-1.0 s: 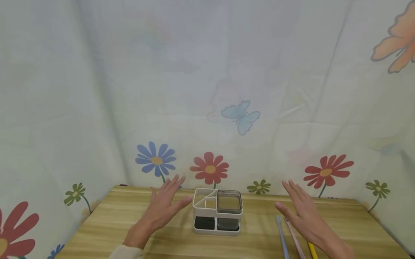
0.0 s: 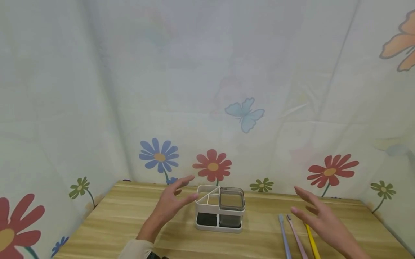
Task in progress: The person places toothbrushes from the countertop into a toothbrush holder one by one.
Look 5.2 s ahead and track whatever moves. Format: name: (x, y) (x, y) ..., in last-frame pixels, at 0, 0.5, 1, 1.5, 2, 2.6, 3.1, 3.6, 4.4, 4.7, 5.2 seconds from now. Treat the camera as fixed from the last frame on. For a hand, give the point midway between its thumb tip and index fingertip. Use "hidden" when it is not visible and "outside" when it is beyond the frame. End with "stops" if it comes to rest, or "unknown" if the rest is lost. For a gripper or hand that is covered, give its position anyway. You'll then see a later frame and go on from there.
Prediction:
yellow toothbrush: (312, 242) (312, 242) (312, 242) (312, 242) (312, 242) (312, 242) (312, 242) (314, 246) (313, 242) (312, 237) (309, 229)
left hand: (192, 183) (196, 185) (200, 188) stops
right hand: (286, 194) (288, 195) (293, 202) (296, 206) (301, 216) (302, 226) (301, 230) (297, 230) (298, 224) (298, 218) (294, 209)

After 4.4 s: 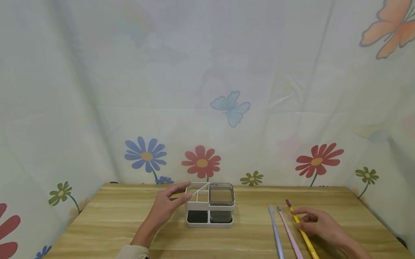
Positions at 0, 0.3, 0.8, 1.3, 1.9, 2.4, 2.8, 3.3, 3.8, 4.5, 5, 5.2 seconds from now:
yellow toothbrush: (302, 232) (301, 227) (298, 220) (286, 211) (264, 200) (249, 191) (238, 189) (227, 185) (215, 177) (209, 172) (206, 175) (205, 177)
right hand: (288, 216) (288, 210) (284, 201) (274, 192) (254, 184) (240, 178) (231, 176) (219, 174) (209, 167) (204, 162) (200, 167) (199, 171)

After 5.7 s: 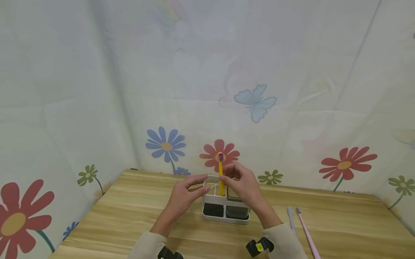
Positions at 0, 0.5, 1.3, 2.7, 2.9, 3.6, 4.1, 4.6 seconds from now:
right hand: (216, 173) (216, 175) (216, 177) (225, 168) (228, 167) (253, 168) (271, 173) (287, 184)

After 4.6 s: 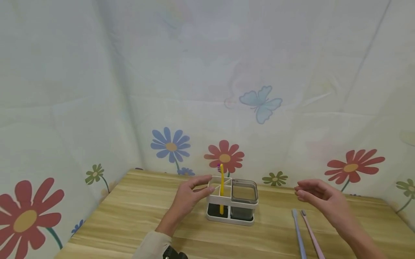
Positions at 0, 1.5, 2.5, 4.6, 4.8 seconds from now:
pink toothbrush: (313, 237) (313, 237) (313, 237) (319, 234) (319, 230)
right hand: (292, 186) (305, 209) (301, 220) (297, 212) (298, 206)

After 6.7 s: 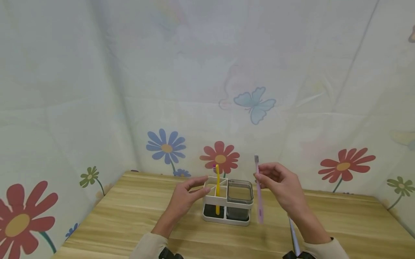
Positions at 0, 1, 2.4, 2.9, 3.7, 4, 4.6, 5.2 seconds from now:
pink toothbrush: (259, 190) (239, 172) (227, 177) (224, 184) (222, 190) stops
right hand: (252, 172) (236, 157) (224, 164) (220, 170) (218, 175) (219, 175) (224, 171) (234, 164)

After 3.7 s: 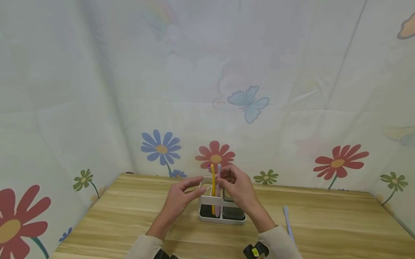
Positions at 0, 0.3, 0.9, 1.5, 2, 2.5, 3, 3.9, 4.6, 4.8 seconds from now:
right hand: (214, 175) (214, 175) (220, 171) (229, 163) (245, 163) (258, 170) (269, 179) (275, 188) (273, 201) (275, 205)

